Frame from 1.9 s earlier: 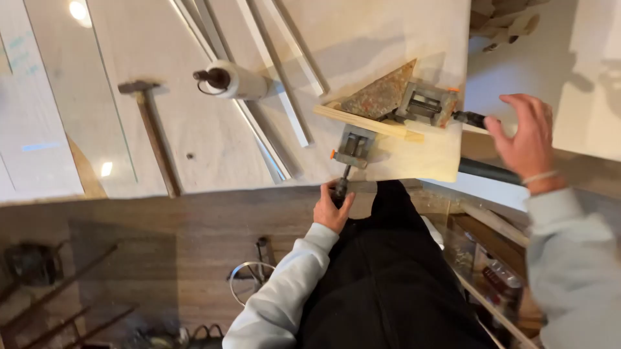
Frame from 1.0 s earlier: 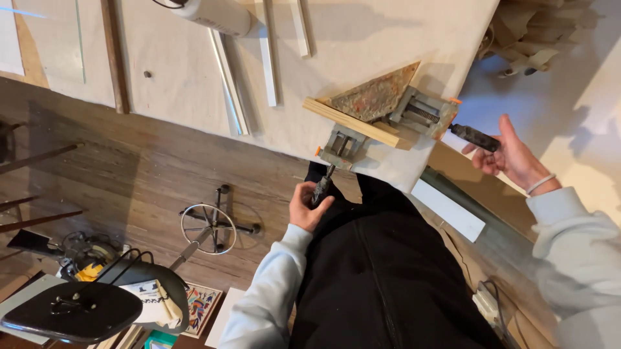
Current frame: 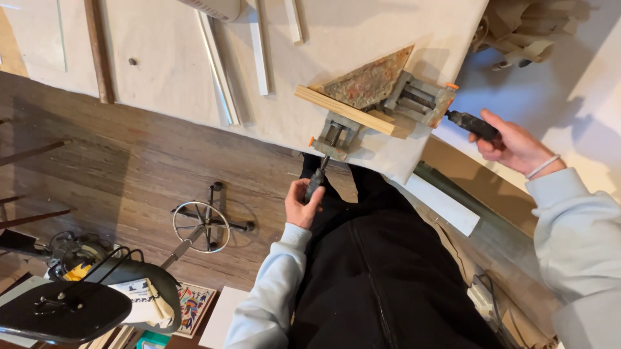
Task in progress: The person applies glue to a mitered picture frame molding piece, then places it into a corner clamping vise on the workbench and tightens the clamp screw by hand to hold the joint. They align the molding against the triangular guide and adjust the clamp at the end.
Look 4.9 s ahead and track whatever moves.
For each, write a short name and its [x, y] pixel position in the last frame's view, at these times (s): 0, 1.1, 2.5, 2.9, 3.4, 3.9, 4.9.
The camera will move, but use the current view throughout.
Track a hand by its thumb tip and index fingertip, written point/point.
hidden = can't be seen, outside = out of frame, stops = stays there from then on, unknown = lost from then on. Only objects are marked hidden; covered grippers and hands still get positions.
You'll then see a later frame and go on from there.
black clamp screw handle: [475, 125] [481, 120] [480, 118] [486, 118] [481, 119] [480, 120] [478, 126]
left hand: [318, 187]/[313, 182] [328, 190]/[317, 185] [315, 184]/[334, 194] [336, 193]/[320, 185] [315, 188]/[331, 196] [331, 194]/[326, 188] [332, 203]/[323, 189]
right hand: [494, 112]/[469, 138] [482, 130]/[489, 118] [493, 116]/[485, 122] [509, 101]/[480, 126] [499, 106]/[482, 125] [481, 127]/[498, 126] [494, 115]/[476, 133]

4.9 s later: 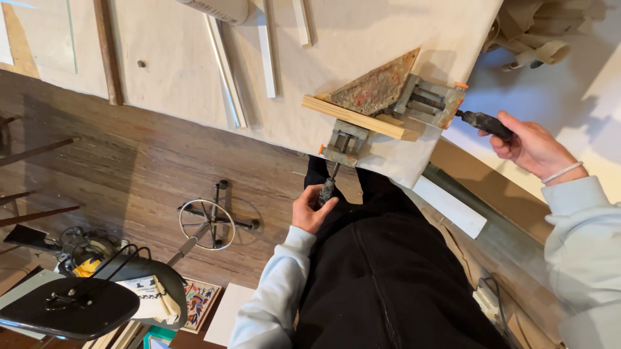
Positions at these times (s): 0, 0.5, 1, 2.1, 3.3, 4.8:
long white molding piece: [217, 44] [217, 44] [217, 44] [217, 44] [327, 5] [172, 122]
short white molding piece: [264, 33] [264, 33] [264, 33] [264, 33] [264, 33] [412, 2]
mottled triangular wooden guide: [376, 87] [376, 87] [376, 87] [383, 27] outside outside
bare pine wood strip: [353, 116] [353, 116] [368, 109] [494, 75] stops
black clamp screw handle: [326, 192] [475, 189] stops
black clamp screw handle: [487, 124] [498, 109] [498, 109] [498, 109] [498, 109] hidden
left hand: [337, 202]/[328, 188] [317, 158]/[304, 138] [312, 108]/[324, 92] [375, 68]/[365, 13] [328, 11]/[322, 7] [240, 127]/[243, 97]
right hand: [504, 115]/[485, 133] [494, 118]/[514, 108] [406, 137]/[408, 120] [437, 125]/[447, 93] [398, 130]/[404, 115] [404, 84]/[418, 79]

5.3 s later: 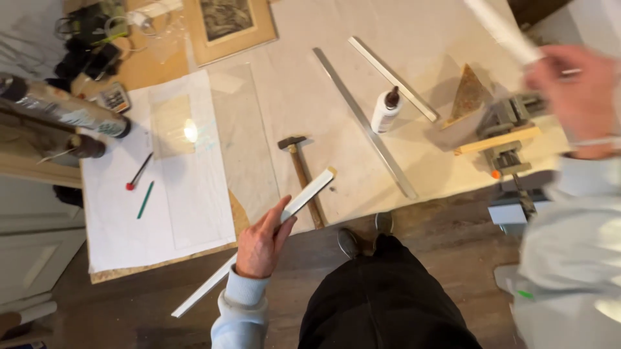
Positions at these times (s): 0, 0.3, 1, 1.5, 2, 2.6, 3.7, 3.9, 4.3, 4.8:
long white molding piece: [256, 240] [240, 241] [288, 241] [289, 242] [287, 250] [280, 244] [306, 242] [309, 243] stops
short white molding piece: [505, 31] [441, 108] [363, 203] [332, 215] [335, 222] [354, 258] [341, 233] stops
left hand: [294, 220]/[287, 196] [273, 213]/[266, 191] [314, 211]/[325, 212] [324, 221]/[328, 216] [323, 232]/[322, 225] [289, 241]/[290, 223] [326, 227]/[325, 206] [328, 228]/[329, 203] [330, 229]/[325, 197] [329, 232]/[325, 192]

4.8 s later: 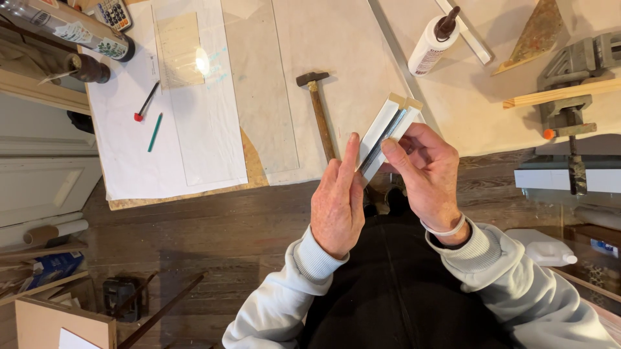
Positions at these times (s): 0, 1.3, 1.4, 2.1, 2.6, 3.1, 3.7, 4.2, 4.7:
short white molding piece: [367, 174] [351, 180] [352, 179] [361, 178] [360, 178] [364, 177] [366, 176] [355, 185] [356, 190]
white glue bottle with brown nozzle: [433, 47] [433, 47] [433, 47] [433, 47] [433, 47] [433, 47] [433, 47] [433, 47] [422, 35]
left hand: [354, 178]/[350, 134] [363, 175]/[359, 141] [364, 175]/[360, 140] [368, 179]/[363, 151] [367, 181]/[361, 152] [371, 182]/[360, 148] [367, 190]/[362, 151] [365, 192]/[356, 154] [365, 193]/[353, 154]
right hand: [389, 144]/[388, 131] [375, 141]/[380, 127] [375, 141]/[380, 126] [381, 152]/[386, 125] [379, 153]/[387, 122] [381, 151]/[393, 120] [391, 145]/[405, 113] [432, 73]/[437, 56] [424, 38]/[431, 32]

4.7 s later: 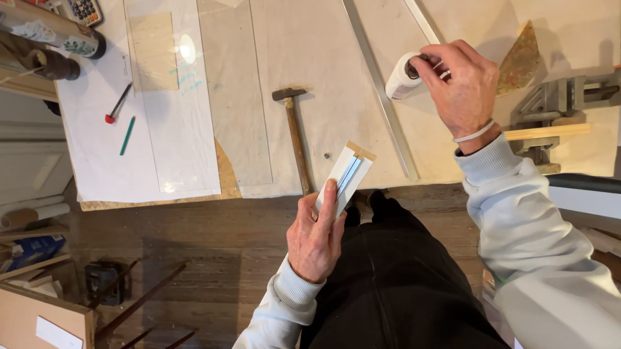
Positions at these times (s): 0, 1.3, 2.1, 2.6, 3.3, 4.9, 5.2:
long white molding piece: [310, 218] [311, 230] [303, 250] [300, 248] [305, 243] [306, 250] [293, 255]
short white molding piece: [331, 215] [329, 227] [328, 229] [330, 244] [337, 242] [341, 249] [324, 251]
white glue bottle with brown nozzle: [406, 77] [481, 85] [585, 116] [588, 64] [581, 79] [552, 79] [535, 19]
left hand: [342, 217]/[330, 181] [338, 227]/[328, 191] [351, 227]/[346, 194] [356, 235]/[358, 200] [362, 232]/[372, 199] [357, 239]/[378, 210] [349, 239]/[357, 208]
right hand: [416, 63]/[424, 58] [501, 64]/[473, 61] [521, 97]/[496, 86] [530, 112]/[511, 104] outside/[604, 89] outside/[620, 2] outside

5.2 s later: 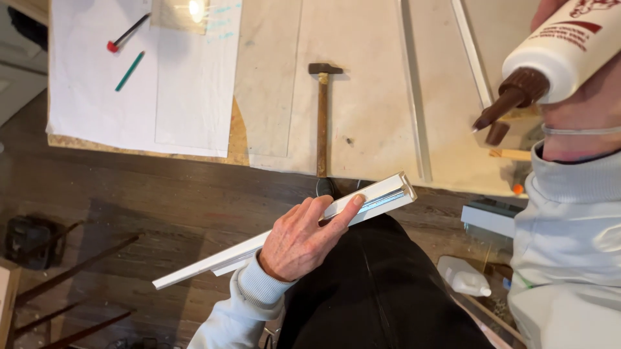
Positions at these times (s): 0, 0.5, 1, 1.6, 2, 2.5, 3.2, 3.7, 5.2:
long white molding piece: [281, 231] [260, 247] [253, 240] [301, 205] [316, 207] [314, 208] [307, 210] [305, 210] [300, 207]
short white molding piece: [314, 233] [291, 239] [282, 232] [325, 214] [340, 220] [338, 222] [332, 224] [331, 224] [325, 216]
white glue bottle with brown nozzle: [568, 47] [387, 21] [362, 4] outside stops
left hand: [339, 227]/[358, 194] [315, 232]/[319, 194] [303, 228]/[298, 186] [336, 225]/[347, 179] [349, 232]/[368, 188] [347, 234]/[363, 190] [344, 236]/[360, 192] [344, 235]/[360, 192] [342, 221]/[359, 180]
right hand: [606, 7]/[554, 21] [382, 36]/[377, 10] [359, 36]/[362, 33] [437, 151]/[409, 137] [458, 184]/[425, 170] [475, 196]/[441, 184] [461, 179]/[422, 165] [459, 180]/[425, 164] [463, 234]/[418, 178]

